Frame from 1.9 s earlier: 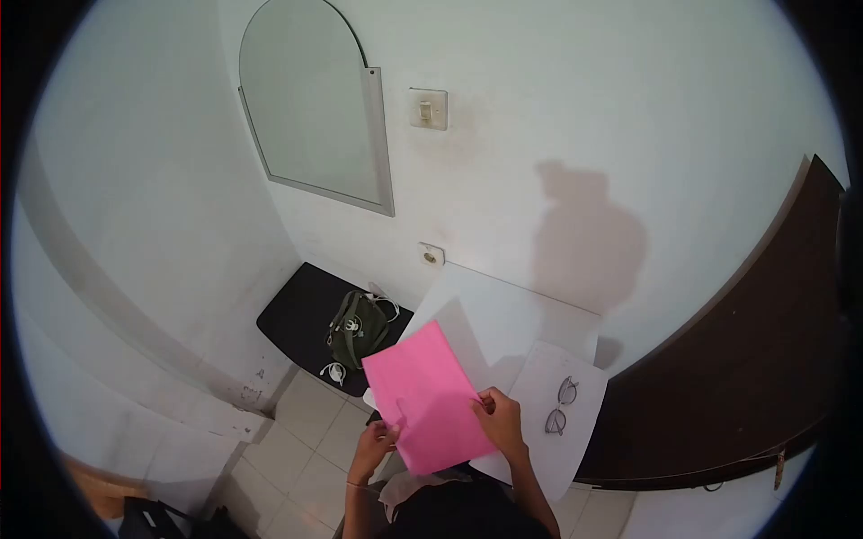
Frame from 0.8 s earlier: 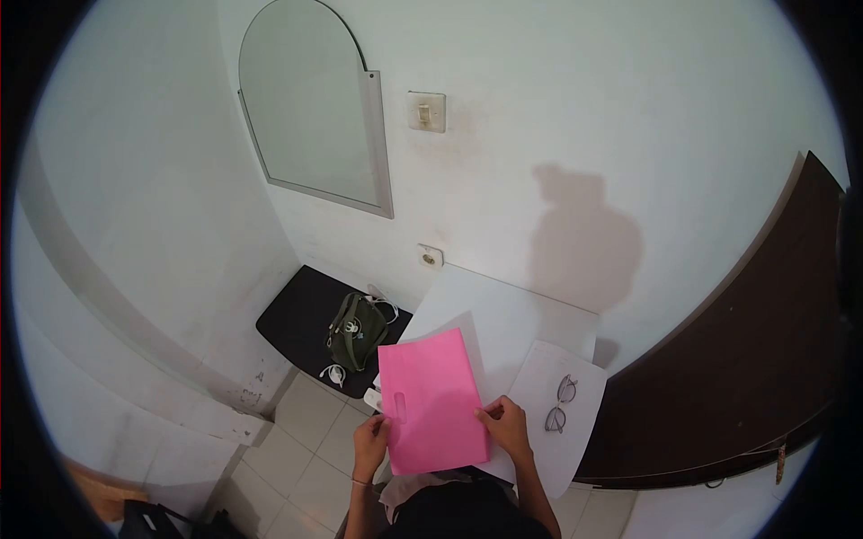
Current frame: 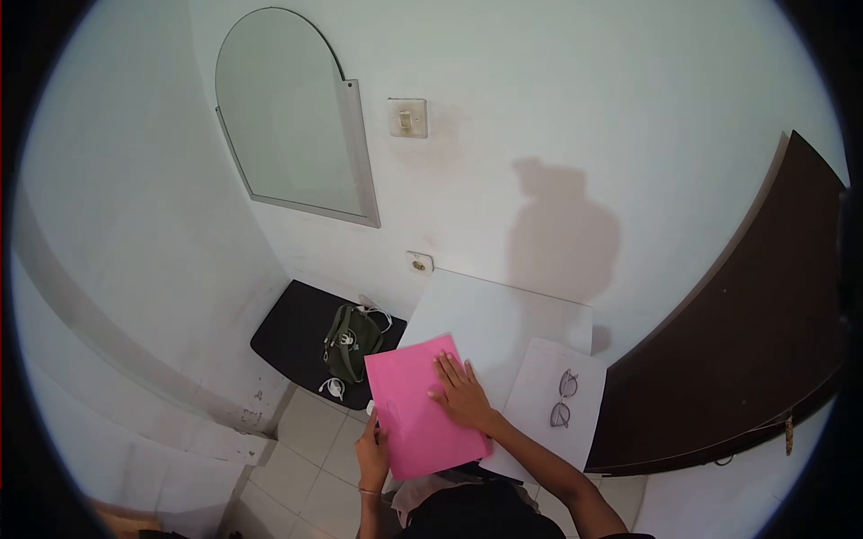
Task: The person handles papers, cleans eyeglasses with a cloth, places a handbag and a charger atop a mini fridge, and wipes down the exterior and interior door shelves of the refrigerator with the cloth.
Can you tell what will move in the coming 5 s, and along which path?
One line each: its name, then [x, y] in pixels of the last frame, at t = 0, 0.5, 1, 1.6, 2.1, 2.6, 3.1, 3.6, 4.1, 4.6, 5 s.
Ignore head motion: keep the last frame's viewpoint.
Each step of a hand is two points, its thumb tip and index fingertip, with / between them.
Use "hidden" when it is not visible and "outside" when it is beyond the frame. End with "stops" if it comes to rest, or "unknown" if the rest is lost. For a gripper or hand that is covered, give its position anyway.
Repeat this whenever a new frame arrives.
pink plastic bag: [426, 406] [417, 404] [419, 395] [421, 379] [425, 384] [439, 398] [452, 407] [456, 375] [466, 335] [456, 313] [457, 311]
left hand: [383, 432]/[374, 408] [387, 413]/[373, 386] [437, 383]/[432, 358] unknown
right hand: [430, 394]/[436, 361] [432, 376]/[442, 343] [438, 359]/[438, 334] [445, 386]/[445, 355] [455, 429]/[464, 384] [474, 466]/[483, 419] [465, 425]/[472, 406] [457, 437]/[468, 405] [444, 407]/[469, 373] [436, 387]/[466, 353] [437, 384]/[465, 350]

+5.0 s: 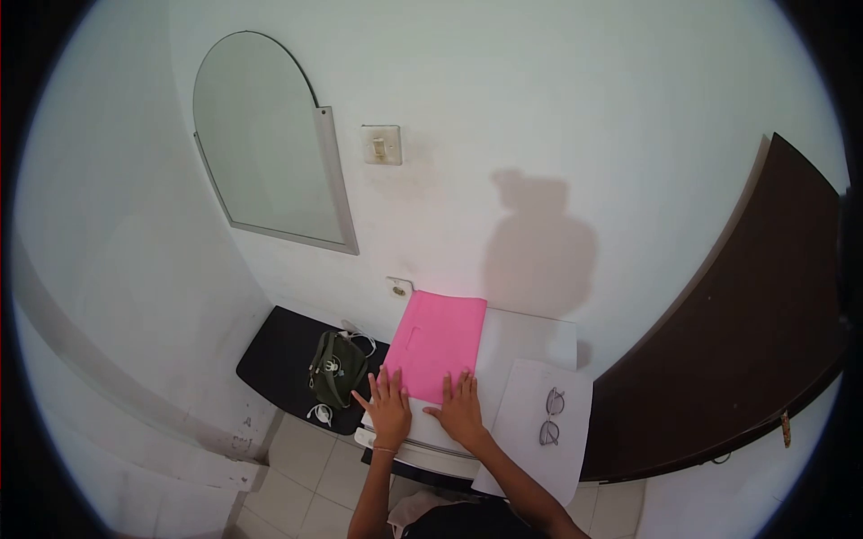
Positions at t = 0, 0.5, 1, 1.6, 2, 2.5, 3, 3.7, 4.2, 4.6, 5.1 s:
pink plastic bag: [436, 345] [491, 345] stops
printed white papers: [538, 426] [538, 426] [538, 426] [528, 430] [457, 413] [470, 411] [517, 414] [491, 413] [453, 383] [445, 374] [439, 357]
left hand: [405, 390]/[397, 370] [401, 399]/[392, 382] [508, 458]/[489, 427] [499, 451]/[500, 423] [425, 446]/[434, 419] [476, 468]/[490, 443] [515, 510]/[540, 489] [437, 449]/[428, 429] [412, 418]/[399, 402] [401, 407]/[391, 393] [396, 388]/[387, 374]
right hand: [423, 409]/[449, 374] [490, 413]/[523, 381] [535, 437]/[555, 417] [539, 437]/[555, 418] [537, 428]/[553, 410] [529, 439]/[506, 413] [535, 439]/[522, 422] [531, 425]/[516, 414] [495, 428]/[496, 414] [480, 410]/[485, 395] [469, 397]/[478, 378]

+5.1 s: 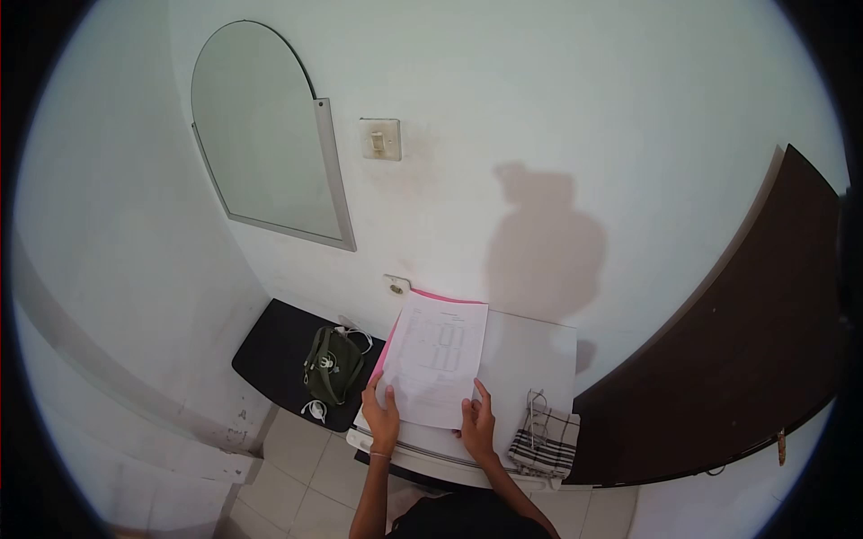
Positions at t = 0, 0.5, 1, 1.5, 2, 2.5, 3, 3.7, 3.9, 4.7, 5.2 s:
eyeglasses: [535, 418] [535, 418] [535, 418] [535, 418] [535, 418] [535, 418] [535, 418] [540, 426] [525, 440] [474, 442] [488, 437]
plaid cloth: [546, 441] [546, 441] [546, 441] [546, 441] [546, 441] [546, 441] [546, 441] [546, 441] [546, 441] [533, 443] [502, 449]
left hand: [389, 390]/[381, 375] [390, 406]/[361, 370] [393, 408]/[377, 372] [395, 409]/[377, 372] [396, 409]/[378, 372] [411, 403]/[386, 371] [409, 411]/[395, 398] [513, 443]/[511, 416] [515, 442]/[505, 403] [487, 453]/[476, 420] [495, 459]/[487, 413]
right hand: [464, 402]/[474, 383] [447, 419]/[464, 387] [443, 423]/[454, 397] [442, 427]/[452, 400] [442, 427]/[451, 400] [455, 417]/[461, 400] [534, 442]/[547, 428] [537, 445]/[547, 436] [555, 440]/[552, 438] [537, 430]/[555, 415] [502, 462]/[503, 435]

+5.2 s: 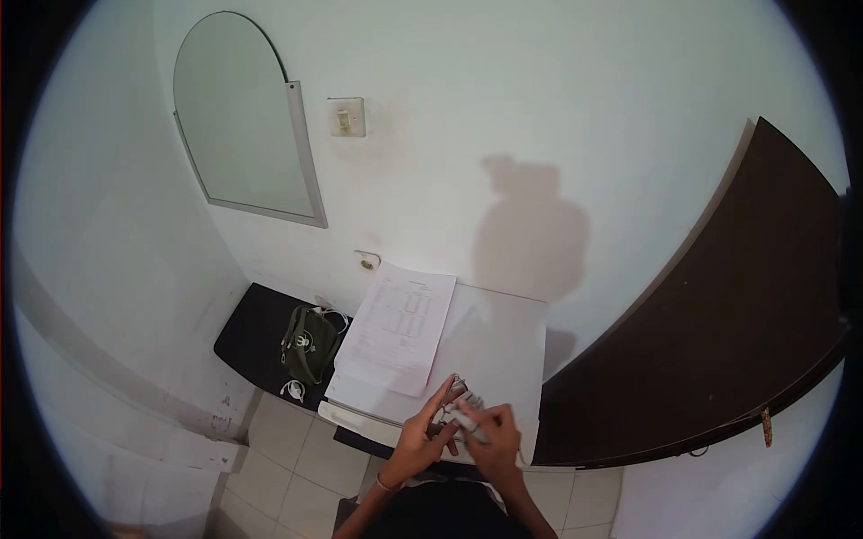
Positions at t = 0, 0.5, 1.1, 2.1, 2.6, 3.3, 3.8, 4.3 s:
eyeglasses: [450, 404] [443, 404] [432, 402] [382, 405] [365, 403] [384, 412] [397, 417] [392, 420]
plaid cloth: [467, 418] [450, 428] [447, 421] [398, 438] [417, 452] [415, 472] stops
left hand: [458, 426]/[449, 379] [439, 427]/[438, 392] [427, 422]/[431, 395] [341, 419]/[381, 386] [355, 409]/[369, 387] [371, 406]/[392, 390] [382, 413]/[404, 405] [377, 413]/[399, 399]
right hand: [467, 431]/[465, 402] [452, 418]/[448, 405] [453, 401]/[444, 387] [405, 443]/[385, 436] [416, 422]/[412, 411] [405, 446]/[392, 433] [415, 439]/[395, 429] [407, 443]/[391, 433]

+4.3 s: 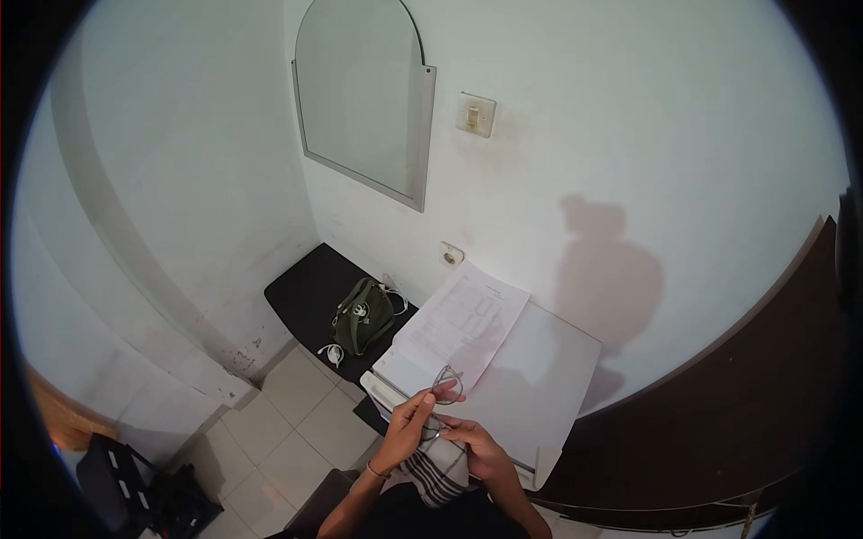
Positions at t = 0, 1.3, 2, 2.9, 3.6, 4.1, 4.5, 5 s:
eyeglasses: [440, 406] [438, 407] [434, 410] [415, 398] [443, 359] [482, 292] [489, 291] [490, 286]
plaid cloth: [438, 468] [452, 453] [449, 455] [529, 421] [513, 427] stops
left hand: [431, 395]/[454, 388] [435, 409]/[443, 393] [434, 408]/[444, 389] [410, 395]/[412, 381] [442, 355]/[439, 345] [486, 293]/[489, 290] [492, 290]/[495, 287] [486, 289]/[495, 281]
right hand: [442, 432]/[428, 419] [470, 413]/[464, 400] [465, 415]/[470, 417] [535, 404]/[541, 410] [476, 418]/[489, 410] stops

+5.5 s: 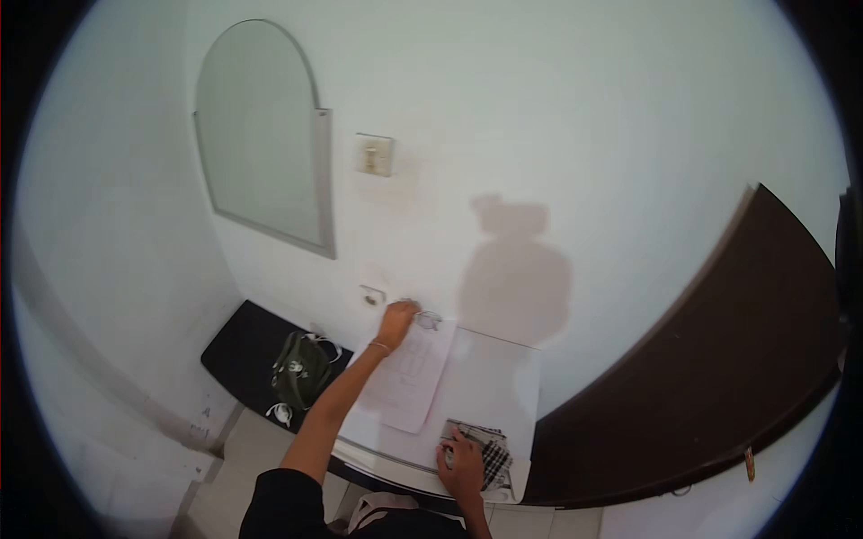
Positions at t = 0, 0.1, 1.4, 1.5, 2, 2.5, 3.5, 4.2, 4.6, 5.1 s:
plaid cloth: [477, 453] [477, 453] [477, 453] [477, 453] [477, 453] [477, 453] [402, 383] [402, 428] stops
green handbag: [303, 371] [303, 371] [304, 371] [304, 371] [309, 366] [314, 371] [253, 364] [219, 388] [285, 424] [492, 381]
left hand: [413, 319]/[419, 310] [410, 321]/[415, 313] [290, 388]/[275, 378] [291, 386]/[276, 378] [297, 377]/[286, 375] [296, 372]/[285, 372] [216, 367]/[209, 370] [146, 412]/[135, 401] [145, 423]/[136, 374] [459, 354]/[443, 347]
right hand: [439, 451]/[448, 445] [438, 451]/[447, 444] [436, 447]/[467, 421] [438, 450]/[466, 426] [439, 448]/[461, 430] [449, 447]/[455, 438] [401, 396]/[403, 392] [363, 426]/[384, 352] [434, 486]/[389, 384] [571, 455]/[541, 405]

